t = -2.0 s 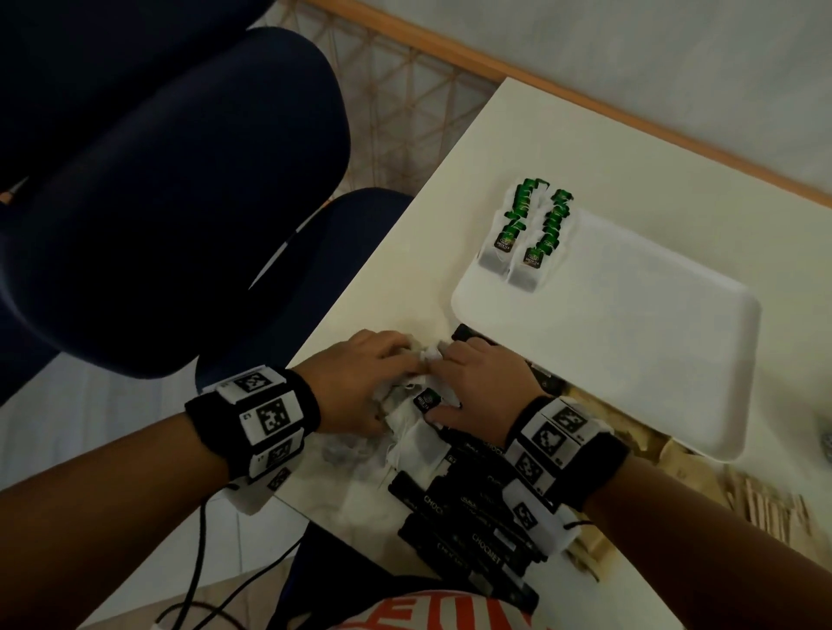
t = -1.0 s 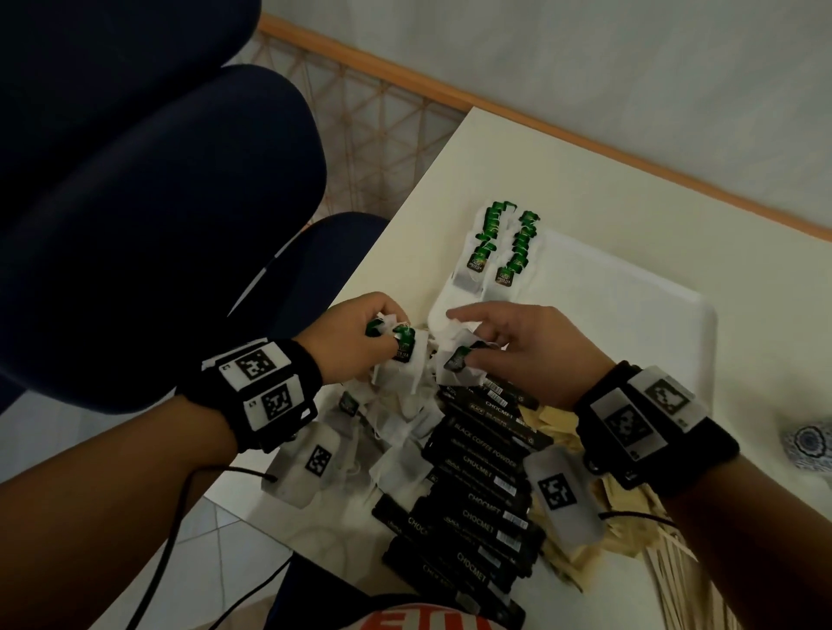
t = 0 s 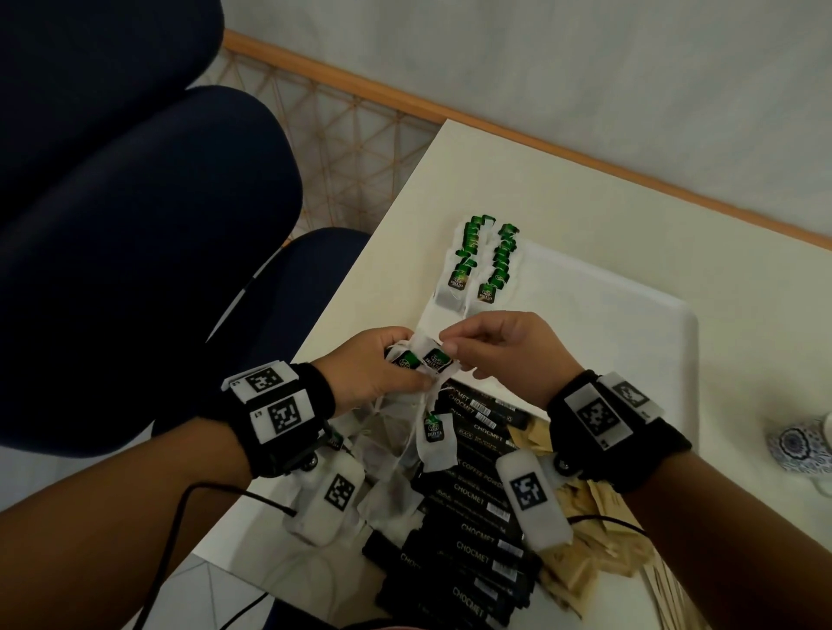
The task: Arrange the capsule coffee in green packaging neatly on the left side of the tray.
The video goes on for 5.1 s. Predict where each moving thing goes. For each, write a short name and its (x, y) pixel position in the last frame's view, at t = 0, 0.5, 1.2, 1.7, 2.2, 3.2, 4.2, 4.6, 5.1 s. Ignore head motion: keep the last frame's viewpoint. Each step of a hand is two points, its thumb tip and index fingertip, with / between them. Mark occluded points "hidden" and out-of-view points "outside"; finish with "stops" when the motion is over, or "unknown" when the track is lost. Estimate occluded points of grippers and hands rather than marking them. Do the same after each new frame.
bunch of green-tagged white sachets: (404, 360) (404, 360) (374, 344) (364, 328) (380, 322) (382, 320) (398, 340) (399, 333) (410, 320)
green-tagged white sachet: (435, 359) (436, 350) (451, 326) (453, 302) (445, 311) (453, 288) stops
green-tagged white sachet: (437, 440) (437, 440) (437, 440) (437, 440) (437, 440) (437, 440) (439, 433) (473, 335) (485, 306)
left hand: (432, 384)/(437, 358) (436, 382)/(435, 354) (384, 353)/(394, 328) (370, 335)/(382, 314) (387, 329)/(398, 309) (391, 327)/(401, 308) (409, 347)/(421, 328) (409, 341)/(421, 323) (419, 328)/(428, 310)
right hand: (441, 344)/(440, 341) (440, 352)/(440, 317) (464, 320)/(456, 315) (468, 293)/(453, 277) (456, 305)/(444, 288) (447, 327)/(421, 327) (429, 430)/(426, 420) (481, 331)/(473, 328) (496, 294)/(491, 291)

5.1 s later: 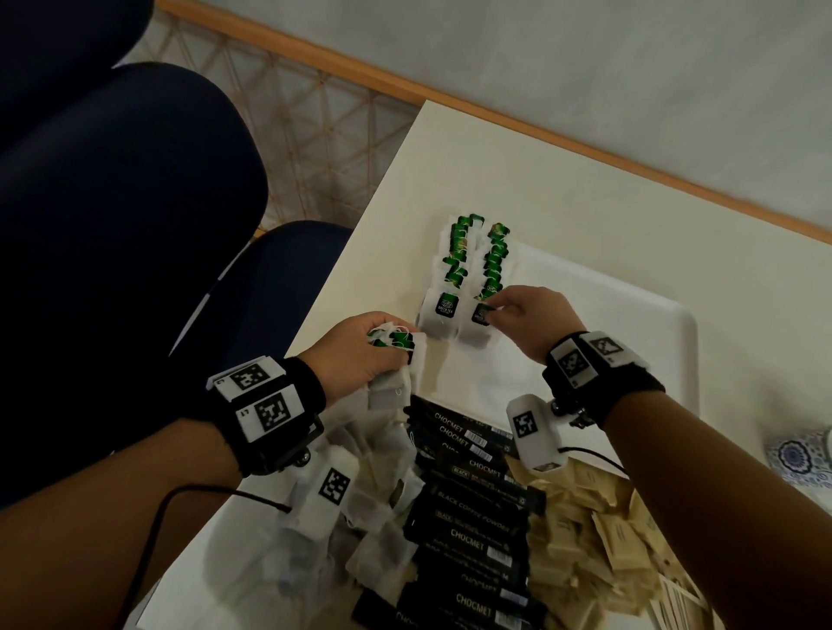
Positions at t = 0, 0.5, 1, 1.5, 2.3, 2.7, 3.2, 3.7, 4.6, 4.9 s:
bunch of green-tagged white sachets: (395, 348) (407, 349) (406, 354) (408, 372) (400, 385) (360, 350) (378, 339) (392, 337) (355, 303) (332, 283)
green-tagged white sachet: hidden hidden hidden hidden (439, 343) (466, 368) (472, 346) (480, 322) hidden hidden
left hand: (406, 356)/(416, 337) (417, 329)/(429, 330) (416, 357)/(436, 330) (417, 378)/(436, 357) (425, 385)/(432, 363) (375, 346)/(382, 324) (394, 336)/(400, 316) (407, 334)/(410, 314) (360, 293)/(360, 283) (336, 283)/(337, 263)
right hand: (489, 309)/(483, 304) (414, 374)/(417, 356) (414, 366)/(422, 359) (419, 334)/(422, 318) (436, 345)/(430, 315) (463, 359)/(451, 354) (461, 354)/(464, 330) (467, 325)/(489, 283) (437, 340)/(435, 337) (429, 330)/(425, 324)

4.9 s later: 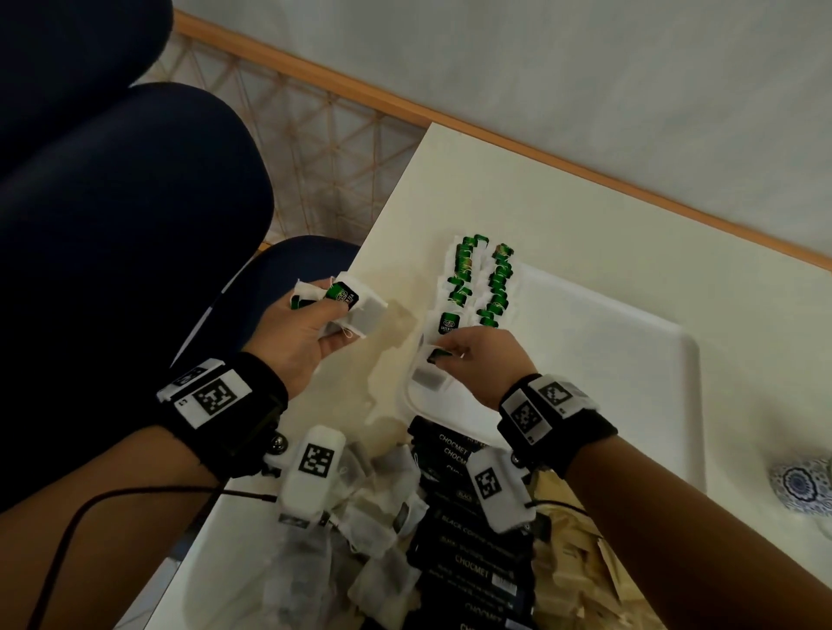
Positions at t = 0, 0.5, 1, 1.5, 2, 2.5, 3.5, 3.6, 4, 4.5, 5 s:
bunch of green-tagged white sachets: (341, 303) (389, 339) (405, 361) (384, 353) (404, 355) (421, 355) (382, 339) (370, 335) (347, 332) (400, 360) hidden
green-tagged white sachet: (433, 365) (443, 336) (445, 335) (445, 335) (445, 335) (445, 335) (445, 335) (445, 335) hidden hidden hidden
green-tagged white sachet: hidden hidden (464, 371) (475, 376) (482, 353) hidden hidden hidden hidden hidden hidden
green-tagged white sachet: hidden hidden hidden hidden hidden hidden (442, 367) (439, 368) (432, 342) hidden hidden
left hand: (345, 303)/(346, 283) (400, 342)/(395, 320) (432, 362)/(429, 344) (406, 350)/(404, 327) (423, 351)/(423, 329) (450, 358)/(443, 337) (412, 350)/(411, 329) (401, 342)/(400, 322) (370, 324)/(373, 309) (412, 322)/(443, 347) (440, 353)/(449, 344)
right hand: (436, 350)/(432, 344) (445, 310)/(441, 302) (448, 370)/(456, 360) (467, 373)/(478, 367) (489, 342)/(484, 332) (445, 366)/(442, 333) (452, 371)/(443, 343) (448, 373)/(442, 346) (442, 346)/(438, 325) (410, 364)/(418, 338) (464, 345)/(454, 335)

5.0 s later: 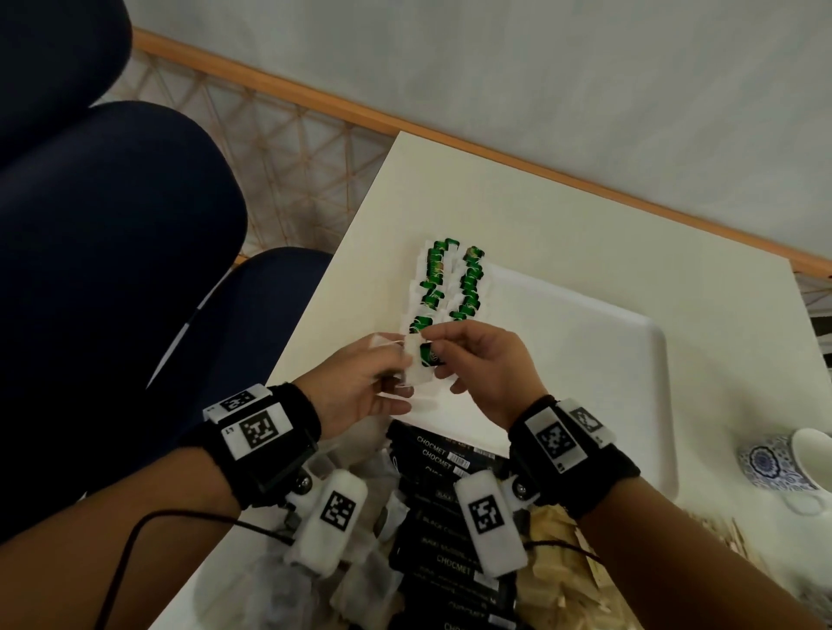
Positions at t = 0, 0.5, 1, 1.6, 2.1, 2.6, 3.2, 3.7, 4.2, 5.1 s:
green-tagged white sachet: (421, 357) (426, 359) (429, 365) (442, 392) hidden hidden hidden hidden (452, 353) (452, 353)
green-tagged white sachet: (383, 351) (381, 347) (389, 364) (367, 365) (381, 365) (426, 353) (413, 382) (413, 358) stops
left hand: (411, 356)/(421, 347) (411, 354)/(417, 332) (428, 370)/(427, 357) (395, 350)/(407, 358) (393, 320)/(421, 358) (412, 348)/(422, 352) (379, 351)/(395, 343) (419, 378)/(391, 337) (422, 373)/(399, 329) (299, 576)/(279, 503)
right hand: (435, 347)/(423, 337) (437, 364)/(427, 335) (432, 358)/(423, 331) (448, 378)/(443, 376) (426, 358)/(430, 338) (432, 351)/(430, 335) (416, 367)/(404, 364) (431, 342)/(427, 333) (439, 393)/(425, 387) (381, 517)/(391, 508)

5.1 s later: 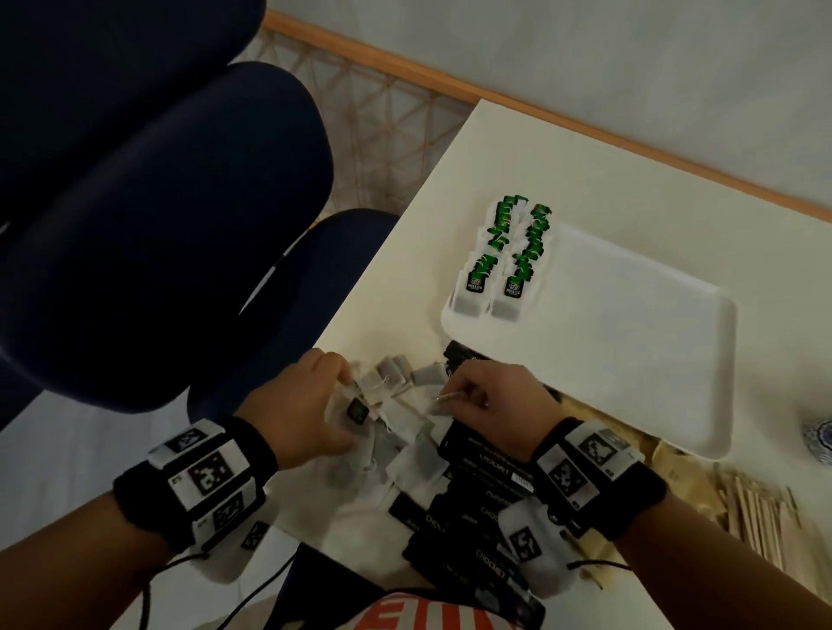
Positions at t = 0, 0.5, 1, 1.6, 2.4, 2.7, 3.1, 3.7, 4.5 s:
bunch of green-tagged white sachets: (387, 394) (380, 399) (405, 393) (417, 381) (430, 353) (427, 355) (431, 359) (419, 321) (438, 312)
green-tagged white sachet: hidden hidden hidden (456, 360) (464, 339) (464, 338) (479, 344) (505, 314) hidden
left hand: (365, 437)/(353, 380) (378, 451)/(363, 422) (383, 386)/(375, 390) (411, 396)/(412, 354) (465, 372)/(457, 349) (453, 351)/(450, 347) (450, 361)/(452, 351) (429, 318)/(434, 306) (461, 298)/(475, 298)
right hand: (437, 402)/(445, 399) (391, 414)/(398, 396) (432, 391)/(426, 386) (461, 356)/(450, 345) (451, 346)/(452, 329) (482, 336)/(472, 319) (480, 333)/(467, 329) (521, 302)/(494, 294) (477, 307)/(465, 299)

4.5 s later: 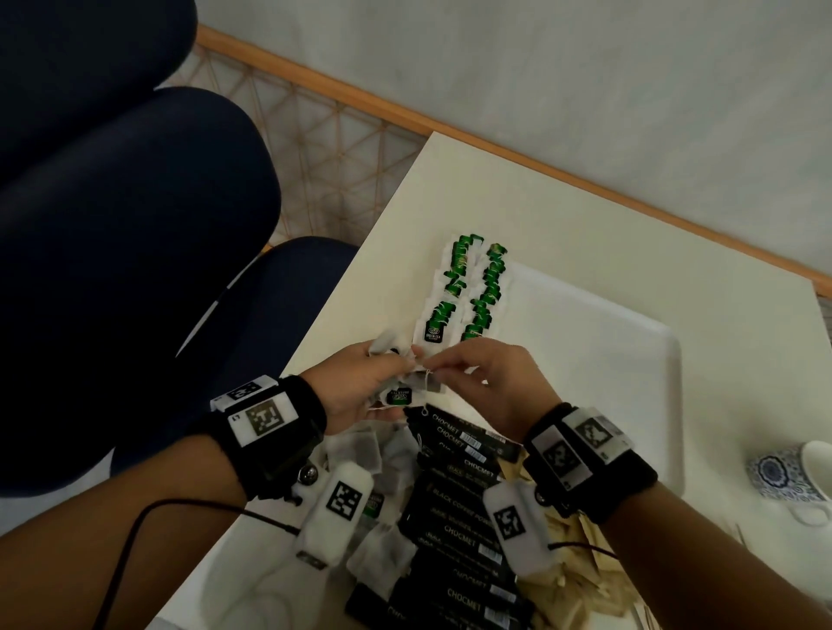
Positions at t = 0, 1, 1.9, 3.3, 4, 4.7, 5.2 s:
bunch of green-tagged white sachets: (395, 375) (348, 365) (374, 403) (389, 378) (400, 380) hidden hidden
green-tagged white sachet: (424, 375) (426, 357) (425, 351) (425, 351) hidden hidden hidden
green-tagged white sachet: hidden hidden (448, 354) (468, 368) hidden hidden hidden
green-tagged white sachet: hidden hidden hidden hidden hidden (354, 360) (373, 350)
left hand: (419, 360)/(434, 357) (348, 326)/(379, 333) (410, 381)/(417, 376) (402, 377)/(403, 354) (421, 368)/(424, 351) (353, 356)/(379, 341) (366, 343)/(378, 326)
right hand: (436, 370)/(423, 363) (438, 347)/(430, 341) (452, 331)/(444, 328) (474, 350)/(460, 350) (441, 362)/(448, 338) (440, 347)/(424, 342) (435, 349)/(422, 338)

